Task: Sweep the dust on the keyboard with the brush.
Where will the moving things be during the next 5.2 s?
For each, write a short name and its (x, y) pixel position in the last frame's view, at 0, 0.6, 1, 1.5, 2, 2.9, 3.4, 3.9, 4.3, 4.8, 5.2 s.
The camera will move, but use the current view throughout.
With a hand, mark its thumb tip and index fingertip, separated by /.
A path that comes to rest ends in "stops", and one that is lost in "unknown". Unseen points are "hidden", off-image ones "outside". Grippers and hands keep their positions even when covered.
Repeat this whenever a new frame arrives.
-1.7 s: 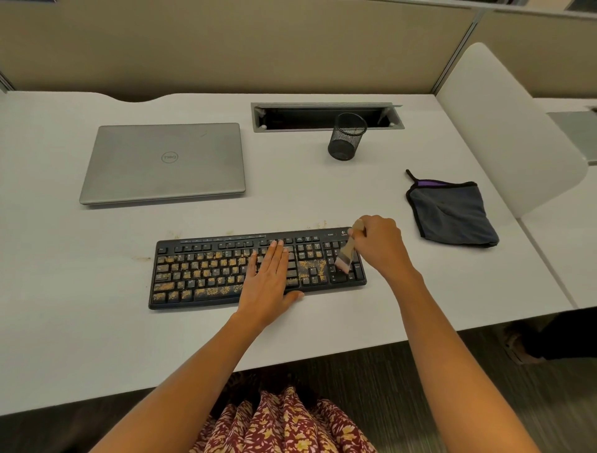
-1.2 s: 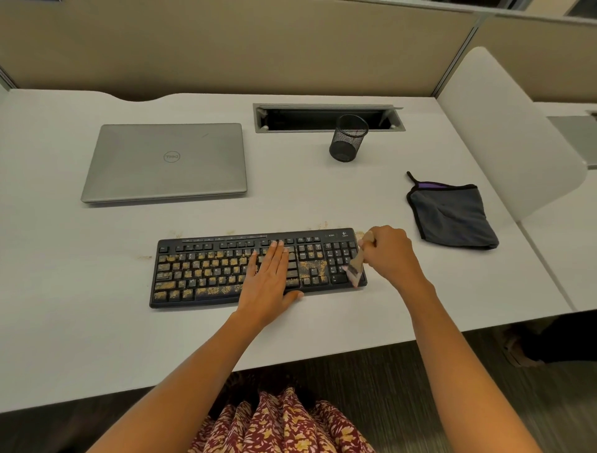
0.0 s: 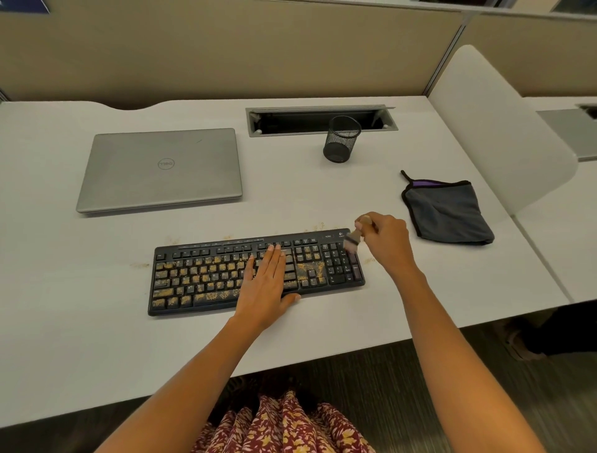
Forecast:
small wooden-handled brush: (355, 235) (342, 233) (337, 240) (329, 241) (332, 246) (332, 265) (328, 269) (319, 273) (311, 274) (314, 266) (313, 258)
left hand: (300, 288)/(280, 247) (299, 289)/(278, 247) (298, 288)/(276, 248) (297, 289)/(275, 248) (296, 289)/(274, 249) (296, 290)/(274, 248) (295, 290)/(274, 249) (291, 291)/(270, 250) stops
right hand: (363, 223)/(356, 227) (353, 220)/(347, 221) (346, 224)/(339, 227) (336, 231)/(333, 232) (341, 232)/(338, 234) (342, 252)/(339, 259) (334, 253)/(332, 262) (323, 257)/(322, 263) (313, 261)/(313, 267) (319, 251)/(317, 257) (321, 242)/(318, 249)

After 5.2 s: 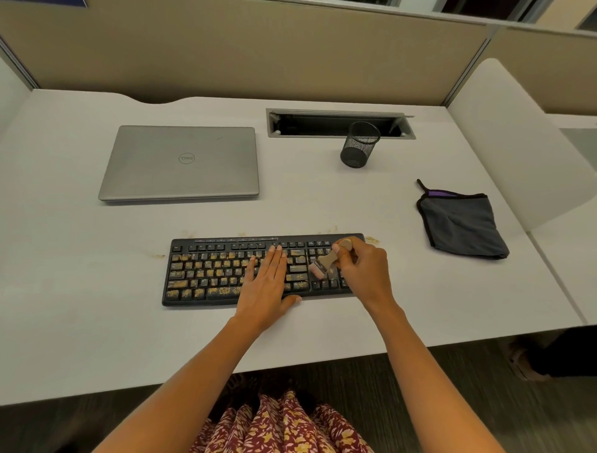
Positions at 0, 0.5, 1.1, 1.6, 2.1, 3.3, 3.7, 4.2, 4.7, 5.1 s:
small wooden-handled brush: (328, 261) (336, 254) (336, 260) (336, 265) (342, 251) (345, 257) (343, 276) (345, 259) (358, 270) (345, 266)
right hand: (337, 245)/(334, 251) (349, 241)/(343, 248) (350, 250)/(344, 254) (350, 257)/(344, 258) (358, 240)/(351, 248) (354, 246)/(349, 247) (345, 274)/(340, 275) (354, 251)/(350, 253) (374, 254)/(368, 261) (356, 252)/(352, 254)

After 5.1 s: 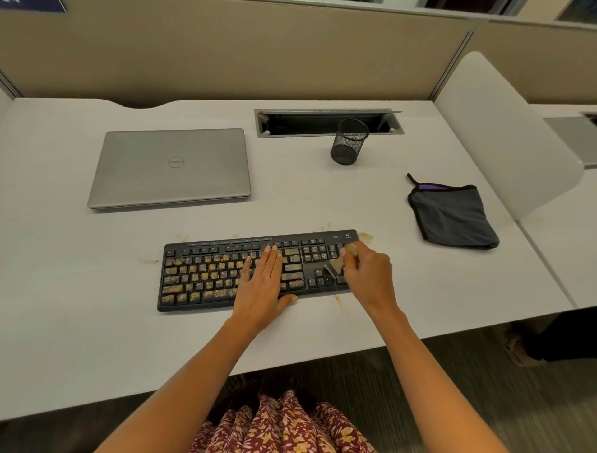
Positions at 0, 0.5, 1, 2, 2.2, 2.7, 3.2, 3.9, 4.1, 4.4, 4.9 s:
small wooden-handled brush: (339, 262) (342, 255) (337, 255) (341, 254) (339, 250) (343, 237) (330, 250) (321, 245) (320, 229) (322, 240) (333, 239)
right hand: (349, 248)/(346, 251) (353, 243)/(349, 244) (344, 244)/(340, 249) (348, 236)/(344, 239) (346, 233)/(343, 240) (342, 229)/(339, 233) (331, 230)/(331, 239) (323, 230)/(320, 235) (324, 221)/(319, 220) (328, 223)/(325, 227) (330, 227)/(327, 232)

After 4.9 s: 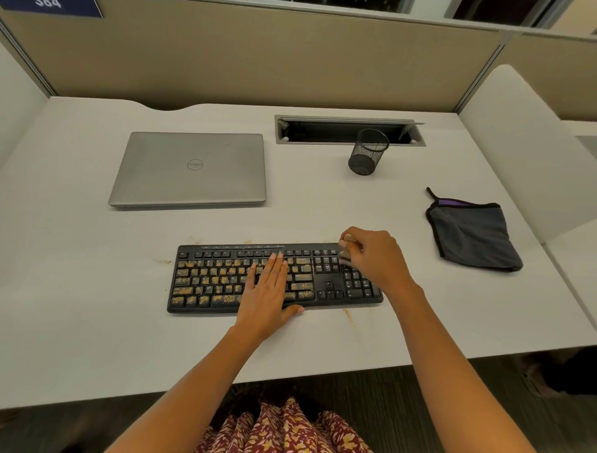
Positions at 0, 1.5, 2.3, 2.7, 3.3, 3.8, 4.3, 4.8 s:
small wooden-handled brush: (346, 252) (320, 257) (326, 227) (331, 235) (299, 233) (377, 237) (333, 242) (389, 243)
right hand: (343, 240)/(341, 244) (326, 233)/(327, 244) (329, 221)/(324, 222) (346, 222)/(339, 225) (310, 223)/(305, 223) (393, 225)/(387, 228) (352, 231)/(346, 234) (408, 232)/(401, 236)

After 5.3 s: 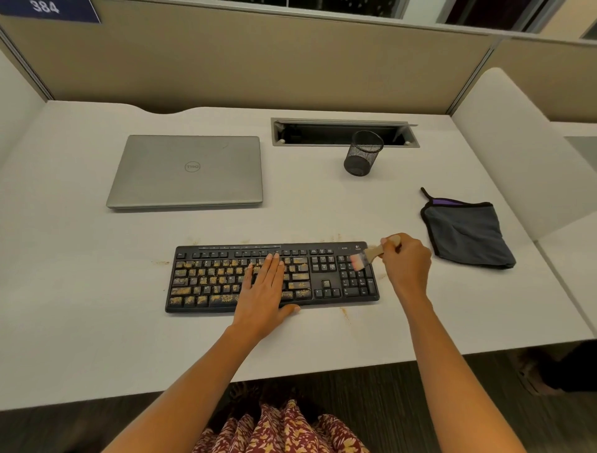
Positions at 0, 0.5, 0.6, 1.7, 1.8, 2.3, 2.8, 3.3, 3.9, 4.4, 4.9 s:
small wooden-handled brush: (372, 253) (368, 257) (376, 257) (319, 247) (312, 249) (298, 246) (289, 251) (269, 259) (256, 253) (259, 257) (239, 259)
left hand: (301, 301)/(278, 257) (300, 302)/(279, 257) (299, 302)/(277, 257) (241, 308)/(209, 265) (230, 312)/(197, 267) (211, 324)/(168, 278) (201, 318)/(164, 285) (190, 313)/(164, 281) stops
right hand: (388, 238)/(384, 242) (386, 242)/(381, 247) (395, 242)/(391, 247) (329, 237)/(328, 239) (318, 239)/(318, 241) (304, 237)/(304, 236) (298, 242)/(296, 241) (275, 247)/(276, 250) (250, 250)/(252, 266) (258, 242)/(259, 259) (246, 242)/(243, 259)

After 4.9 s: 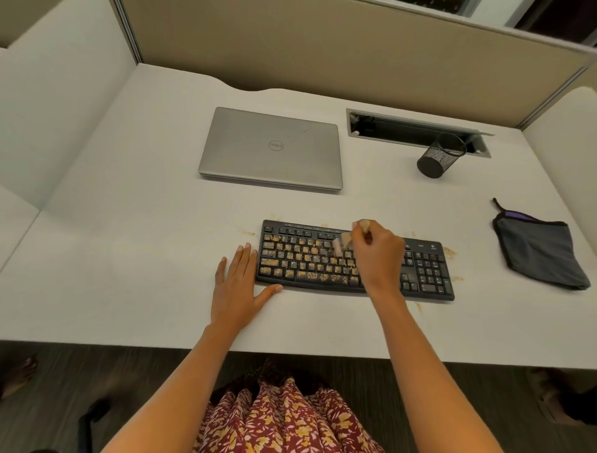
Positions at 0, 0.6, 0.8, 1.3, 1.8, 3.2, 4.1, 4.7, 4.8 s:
small wooden-handled brush: (347, 239) (341, 253) (349, 247) (362, 247) (353, 244) (326, 228) (314, 223) (284, 219) (277, 222)
left hand: (279, 283)/(252, 251) (278, 283)/(253, 251) (278, 283)/(253, 251) (277, 283)/(252, 250) (276, 282)/(253, 251) (255, 282)/(230, 254) (250, 281)/(224, 254) stops
right hand: (358, 224)/(352, 239) (347, 240)/(345, 259) (359, 232)/(353, 249) (355, 243)/(352, 261) (362, 226)/(359, 246) (336, 212)/(330, 225) (316, 209)/(315, 227) (285, 208)/(282, 210) (278, 212)/(275, 215)

